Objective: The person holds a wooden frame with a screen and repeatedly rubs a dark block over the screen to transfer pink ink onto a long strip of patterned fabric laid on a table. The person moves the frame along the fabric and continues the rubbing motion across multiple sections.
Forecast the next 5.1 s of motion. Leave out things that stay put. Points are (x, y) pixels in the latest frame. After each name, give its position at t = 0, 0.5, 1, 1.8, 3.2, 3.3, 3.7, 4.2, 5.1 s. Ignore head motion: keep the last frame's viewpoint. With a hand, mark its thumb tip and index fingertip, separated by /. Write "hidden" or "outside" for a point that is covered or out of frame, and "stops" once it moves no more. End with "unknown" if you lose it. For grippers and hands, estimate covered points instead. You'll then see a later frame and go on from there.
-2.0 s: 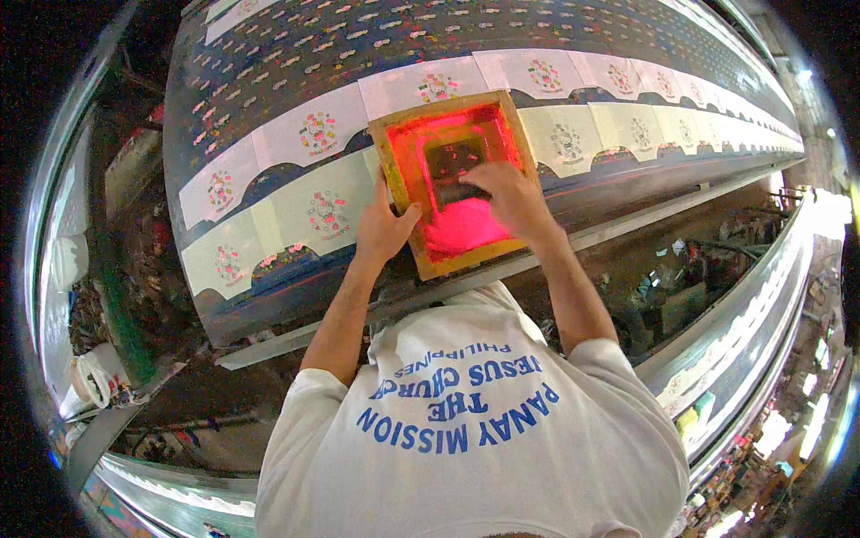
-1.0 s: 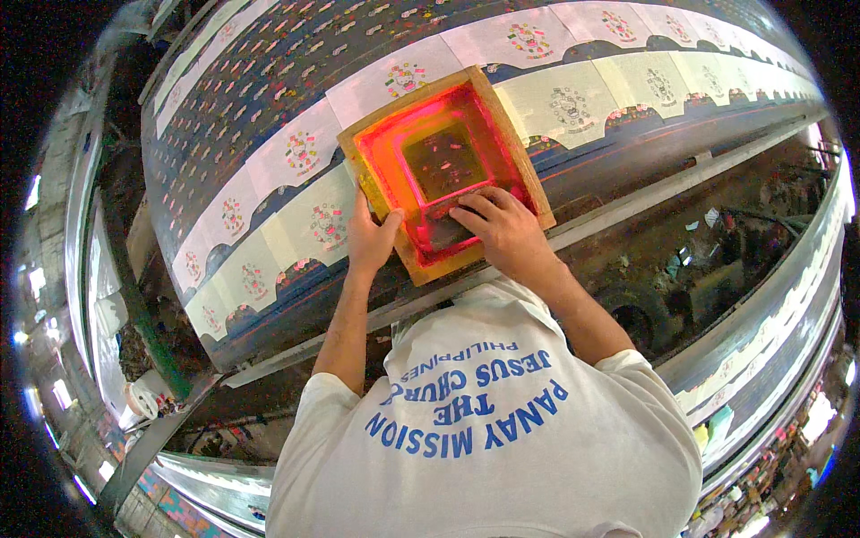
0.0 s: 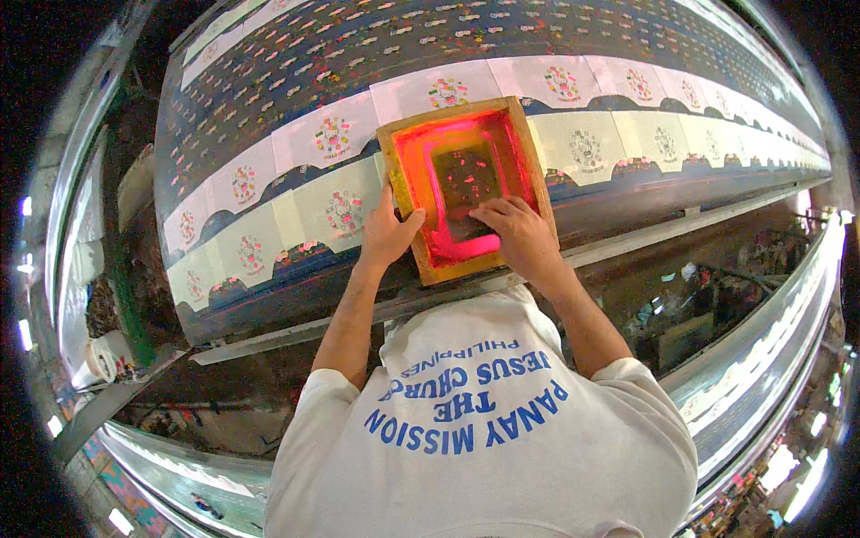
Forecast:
wooden screen-printing frame: (466, 190) (468, 191) (470, 185) (578, 163) (579, 168) (579, 167) (587, 161) (657, 154) (643, 156)
dark squeegee block: (473, 225) (461, 168) (477, 229) (589, 203) (588, 160) (590, 184) (597, 203) (667, 189) (659, 143)
left hand: (419, 210)/(391, 172) (426, 212)/(392, 173) (423, 214)/(384, 167) (533, 185)/(509, 147) (544, 185)/(509, 138) (545, 185)/(509, 140) (543, 181)/(512, 134) (624, 168)/(604, 130) (625, 171)/(604, 134)
right hand: (502, 228)/(476, 209) (484, 175)/(463, 158) (502, 242)/(482, 214) (603, 215)/(594, 191) (605, 169)/(587, 147) (610, 194)/(592, 171) (616, 217)/(602, 189) (674, 204)/(670, 177) (670, 151)/(659, 136)

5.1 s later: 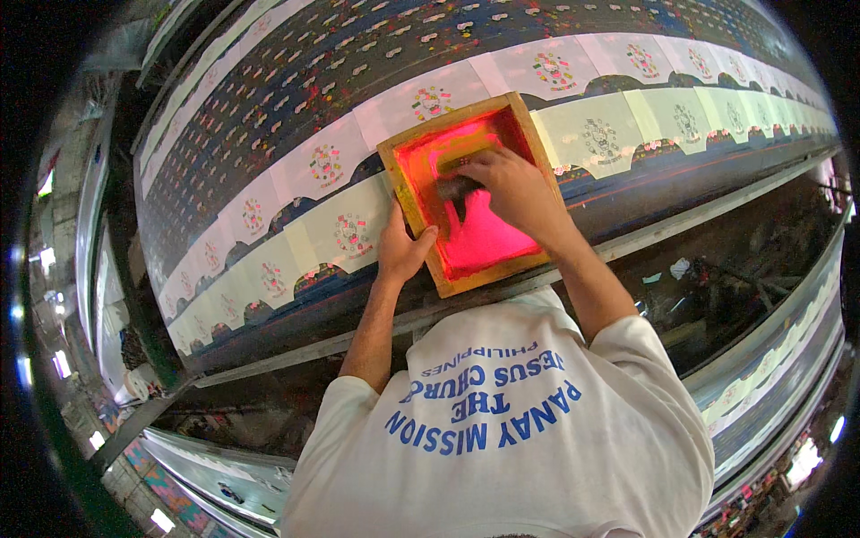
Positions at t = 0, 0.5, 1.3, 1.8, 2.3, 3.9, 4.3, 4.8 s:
wooden screen-printing frame: (472, 194) (477, 193) (503, 180) (598, 156) (581, 153) (614, 155) (677, 135) (676, 136)
dark squeegee block: (461, 184) (468, 163) (511, 230) (609, 200) (601, 171) (625, 194) (692, 169) (694, 178)
left hand: (434, 227)/(406, 187) (440, 223)/(409, 182) (458, 213)/(422, 166) (551, 180)/(526, 143) (549, 179)/(526, 143) (574, 179)/(536, 134) (639, 155)/(611, 114) (643, 155)/(618, 119)
right hand: (486, 188)/(463, 173) (493, 173)/(466, 163) (539, 240)/(516, 214) (628, 211)/(614, 183) (620, 171)/(602, 153) (647, 210)/(632, 179) (705, 185)/(696, 157) (707, 183)/(695, 162)

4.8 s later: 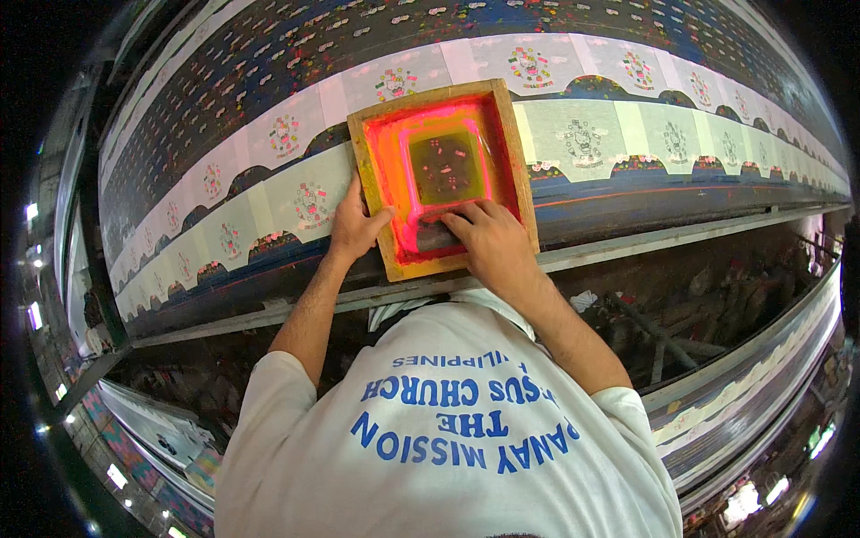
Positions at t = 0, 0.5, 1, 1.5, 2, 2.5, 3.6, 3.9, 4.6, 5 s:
wooden screen-printing frame: (443, 178) (445, 179) (451, 175) (450, 180) (464, 168) (573, 155) (569, 159) (573, 160) (576, 156) (652, 148)
dark squeegee block: (442, 235) (428, 169) (445, 146) (455, 218) (470, 217) (581, 202) (585, 194) (577, 121) (579, 199) (659, 188)
left hand: (389, 206)/(372, 164) (394, 206)/(371, 166) (400, 201)/(375, 160) (403, 202)/(378, 166) (413, 193)/(377, 149) (517, 174)/(488, 127) (524, 176)/(498, 130) (527, 175)/(496, 127) (522, 175)/(493, 130) (600, 159)/(579, 105)
right hand: (473, 241)/(450, 214) (455, 173)/(432, 156) (465, 155)/(448, 143) (478, 227)/(455, 200) (493, 237)/(476, 199) (599, 220)/(589, 188) (603, 197)/(586, 176) (592, 132)/(578, 120) (600, 219)/(586, 182) (671, 203)/(664, 177)

